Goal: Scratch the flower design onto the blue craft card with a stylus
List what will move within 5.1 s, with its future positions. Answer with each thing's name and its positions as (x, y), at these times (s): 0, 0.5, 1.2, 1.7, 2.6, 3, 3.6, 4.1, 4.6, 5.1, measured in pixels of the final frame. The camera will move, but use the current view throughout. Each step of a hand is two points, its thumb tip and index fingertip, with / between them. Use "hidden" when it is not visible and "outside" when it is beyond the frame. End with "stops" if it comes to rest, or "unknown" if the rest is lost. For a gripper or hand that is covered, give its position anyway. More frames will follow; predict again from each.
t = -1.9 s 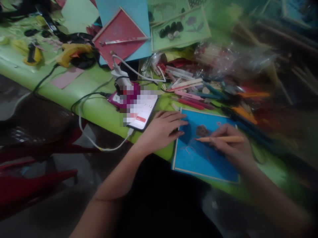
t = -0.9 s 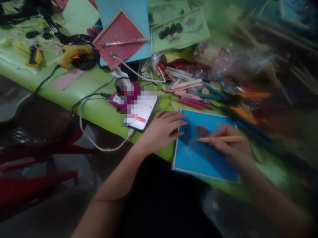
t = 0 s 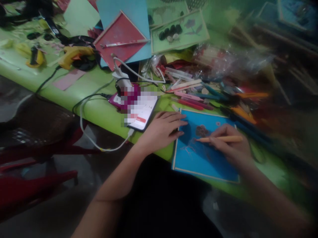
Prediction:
orange stylus pen: (220, 139) (219, 139) (217, 142) (219, 140) (161, 122) (166, 110) (223, 135) (221, 141) (218, 143) (218, 143)
right hand: (209, 136)/(213, 141) (208, 136)/(212, 140) (207, 139)/(212, 144) (207, 136)/(211, 140) (160, 123)/(151, 123) (162, 113)/(159, 116) (212, 133)/(215, 134) (205, 136)/(211, 141) (204, 140)/(209, 142) (204, 139)/(210, 143)

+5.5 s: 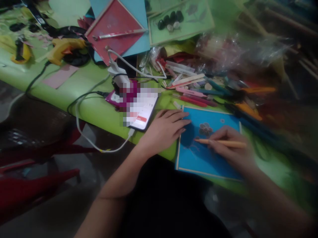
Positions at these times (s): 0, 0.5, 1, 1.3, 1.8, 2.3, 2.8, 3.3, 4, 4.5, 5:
orange stylus pen: (221, 143) (220, 144) (219, 146) (220, 145) (221, 143) (219, 146) (221, 143) (217, 149) stops
right hand: (207, 139)/(213, 143) (206, 141)/(212, 145) (206, 144)/(211, 147) (206, 142)/(211, 146) (206, 140)/(212, 144) (205, 143)/(210, 147) (207, 140)/(212, 144) (203, 148)/(208, 149) stops

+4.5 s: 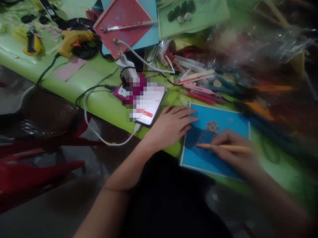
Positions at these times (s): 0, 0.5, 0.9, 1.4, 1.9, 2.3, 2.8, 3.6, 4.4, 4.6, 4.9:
orange stylus pen: (224, 147) (224, 149) (226, 150) (229, 149) (231, 147) (231, 147) (229, 146) (224, 147) (226, 149) (227, 149) (229, 148)
right hand: (209, 145)/(214, 148) (210, 147)/(215, 149) (211, 147)/(216, 150) (213, 146)/(219, 149) (215, 142)/(222, 148) (215, 142)/(221, 148) (214, 142)/(219, 147) (209, 144)/(213, 148) (211, 146)/(217, 150) (212, 146)/(218, 150) (213, 144)/(220, 149)

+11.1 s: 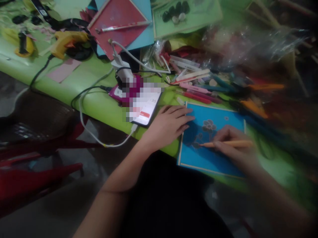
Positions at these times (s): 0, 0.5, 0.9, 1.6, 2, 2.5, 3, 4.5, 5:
orange stylus pen: (226, 144) (222, 144) (225, 145) (222, 144) (226, 144) (225, 145) (223, 148) stops
right hand: (211, 140)/(218, 145) (207, 140)/(213, 144) (210, 141)/(216, 146) (208, 141)/(214, 144) (211, 140)/(217, 145) (210, 141)/(217, 146) (207, 145)/(214, 149) stops

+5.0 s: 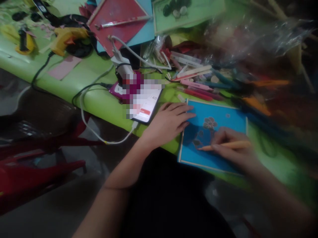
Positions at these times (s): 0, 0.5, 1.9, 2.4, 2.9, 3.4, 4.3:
orange stylus pen: (225, 146) (225, 148) (225, 147) (225, 141) (220, 144) stops
right hand: (209, 144)/(216, 148) (209, 145)/(216, 149) (209, 145)/(216, 149) (211, 139)/(217, 139) (206, 142)/(209, 144) stops

